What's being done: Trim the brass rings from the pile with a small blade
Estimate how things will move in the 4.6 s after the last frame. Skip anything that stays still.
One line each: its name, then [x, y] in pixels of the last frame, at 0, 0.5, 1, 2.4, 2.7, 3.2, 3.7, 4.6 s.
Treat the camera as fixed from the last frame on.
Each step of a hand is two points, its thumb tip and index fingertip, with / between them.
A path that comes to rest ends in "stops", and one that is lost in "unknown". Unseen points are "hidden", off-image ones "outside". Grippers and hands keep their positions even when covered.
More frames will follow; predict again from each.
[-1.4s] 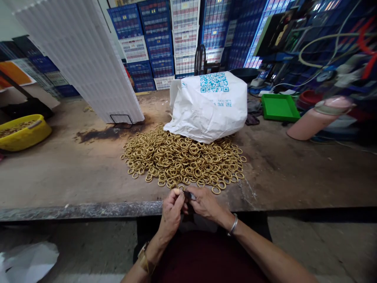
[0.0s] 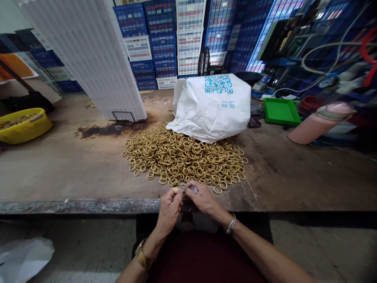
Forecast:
small trimming blade: [194, 189] [194, 188] [189, 195] [195, 186] [195, 185] [191, 192] [188, 196] [179, 186]
left hand: [183, 191]/[182, 198] [182, 192]/[183, 197] [183, 193]/[183, 200] [186, 191]/[185, 195] [185, 192]/[186, 197] [183, 191]/[182, 197] [183, 195]/[181, 204] [166, 191]/[167, 196]
right hand: [185, 188]/[187, 193] [189, 189]/[189, 193] [189, 198]/[186, 201] [187, 187]/[189, 191] [187, 186]/[190, 191] [189, 194]/[188, 199] [189, 198]/[186, 199] [183, 189]/[181, 187]

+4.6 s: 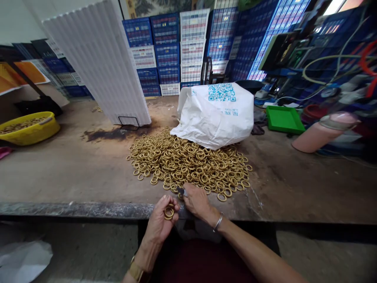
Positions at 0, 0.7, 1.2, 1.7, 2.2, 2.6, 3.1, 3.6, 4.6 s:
small trimming blade: [183, 192] [196, 190] [201, 188] [203, 187] [195, 199] [193, 200] [181, 192] [179, 189] [201, 188]
brass ring: [181, 197] [190, 197] [191, 195] [193, 196] [189, 196] [187, 198] [176, 204] hidden hidden
left hand: [171, 196]/[171, 202] [190, 197]/[191, 199] [191, 195]/[190, 197] [194, 195]/[194, 202] [189, 194]/[190, 202] [187, 197]/[188, 206] [173, 200]/[174, 206] [169, 195]/[170, 201] [191, 194]/[193, 196]
right hand: [187, 195]/[185, 193] [188, 198]/[194, 199] [193, 190]/[195, 196] [196, 189]/[196, 193] [198, 202]/[194, 204] [196, 203]/[191, 204] [184, 196]/[180, 190] [184, 192]/[181, 189] [192, 189]/[193, 193]

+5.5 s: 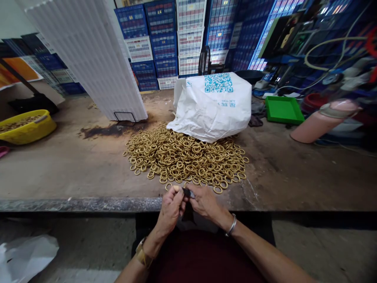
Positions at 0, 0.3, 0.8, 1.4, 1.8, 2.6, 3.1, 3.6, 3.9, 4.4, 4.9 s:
small trimming blade: [189, 193] [190, 194] [191, 186] [190, 186] [193, 190] [195, 187] [188, 197] [169, 187] [170, 185] [188, 188] [191, 188]
bunch of brass rings: hidden hidden [168, 208] [172, 204] [174, 206] [178, 209] [166, 210] [154, 212] [151, 207] [169, 209] hidden
brass ring: [183, 191] [183, 192] [174, 198] hidden hidden hidden hidden hidden hidden hidden hidden
brass ring: hidden hidden hidden hidden [184, 190] [184, 192] [181, 194] [159, 198] hidden hidden hidden
left hand: [183, 189]/[184, 197] [183, 191]/[183, 200] [170, 193]/[171, 199] [176, 190]/[176, 192] [182, 191]/[183, 199] [181, 191]/[181, 199] [181, 195]/[181, 204] [155, 193]/[159, 196] [150, 192]/[153, 195] [171, 189]/[174, 191] [180, 191]/[182, 198]
right hand: [192, 197]/[188, 197] [191, 198]/[188, 200] [189, 188]/[192, 185] [190, 189]/[189, 187] [186, 189]/[187, 192] [189, 189]/[189, 193] [189, 197]/[186, 201] [172, 190]/[171, 184] [173, 188]/[173, 184] [182, 190]/[183, 191] [183, 189]/[185, 193]

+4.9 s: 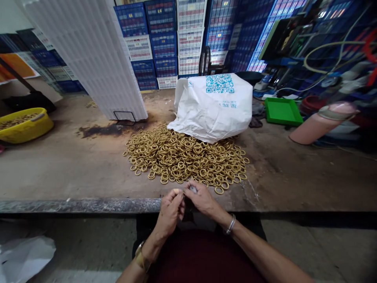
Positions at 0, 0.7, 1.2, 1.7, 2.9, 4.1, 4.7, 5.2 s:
small trimming blade: [193, 189] [188, 197] [177, 186] [163, 179] [196, 185] [192, 197] [189, 194] [169, 187]
bunch of brass rings: hidden hidden [170, 219] [155, 213] [176, 201] [175, 204] [174, 213] [155, 215]
brass ring: [183, 193] [180, 195] [175, 200] hidden hidden hidden hidden hidden
brass ring: hidden hidden hidden hidden [186, 193] [186, 196] [187, 205] [158, 203]
left hand: [182, 192]/[184, 199] [181, 192]/[182, 200] [173, 201]/[175, 207] [156, 198]/[159, 200] [186, 196]/[188, 198] [183, 196]/[184, 204] [184, 205]/[184, 213] [155, 201]/[158, 195]
right hand: [184, 190]/[187, 194] [190, 201]/[186, 204] [181, 189]/[177, 186] [169, 181]/[166, 178] [187, 190]/[190, 192] [190, 200]/[191, 205] [191, 198]/[188, 200] [176, 190]/[170, 186]

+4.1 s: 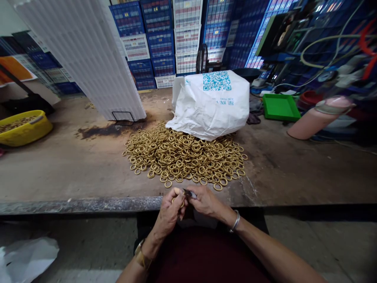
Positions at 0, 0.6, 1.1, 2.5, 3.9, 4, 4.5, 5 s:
small trimming blade: [191, 194] [188, 191] [168, 185] [197, 180] [191, 193] [193, 190] [209, 178] [195, 183]
bunch of brass rings: [174, 201] [173, 210] [154, 212] hidden hidden hidden [181, 226] hidden
brass ring: [184, 193] [186, 201] [158, 201] hidden hidden hidden hidden hidden
left hand: [182, 194]/[183, 201] [182, 202]/[183, 209] [155, 199]/[158, 193] [187, 188]/[187, 194] [187, 191]/[186, 197] [188, 195]/[188, 202] [188, 214]/[186, 221] [200, 226]/[202, 226]
right hand: [189, 197]/[190, 202] [191, 195]/[187, 197] [175, 188]/[169, 184] [188, 184]/[192, 188] [195, 196]/[192, 196] [197, 194]/[194, 194] [206, 179]/[204, 176] [200, 186]/[196, 183]

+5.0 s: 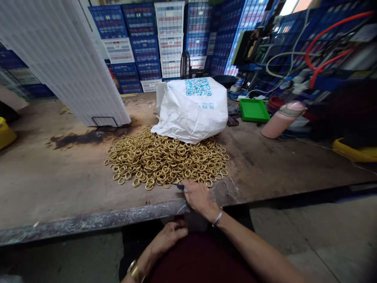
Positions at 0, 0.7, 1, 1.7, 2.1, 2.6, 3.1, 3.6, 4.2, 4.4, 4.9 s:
small trimming blade: [182, 188] [190, 185] [194, 184] [202, 183] [201, 185] [189, 196] [189, 188] [188, 174] [190, 177] stops
brass ring: hidden [180, 189] [183, 190] [188, 190] [191, 191] [183, 192] [184, 198] [172, 201] hidden hidden hidden

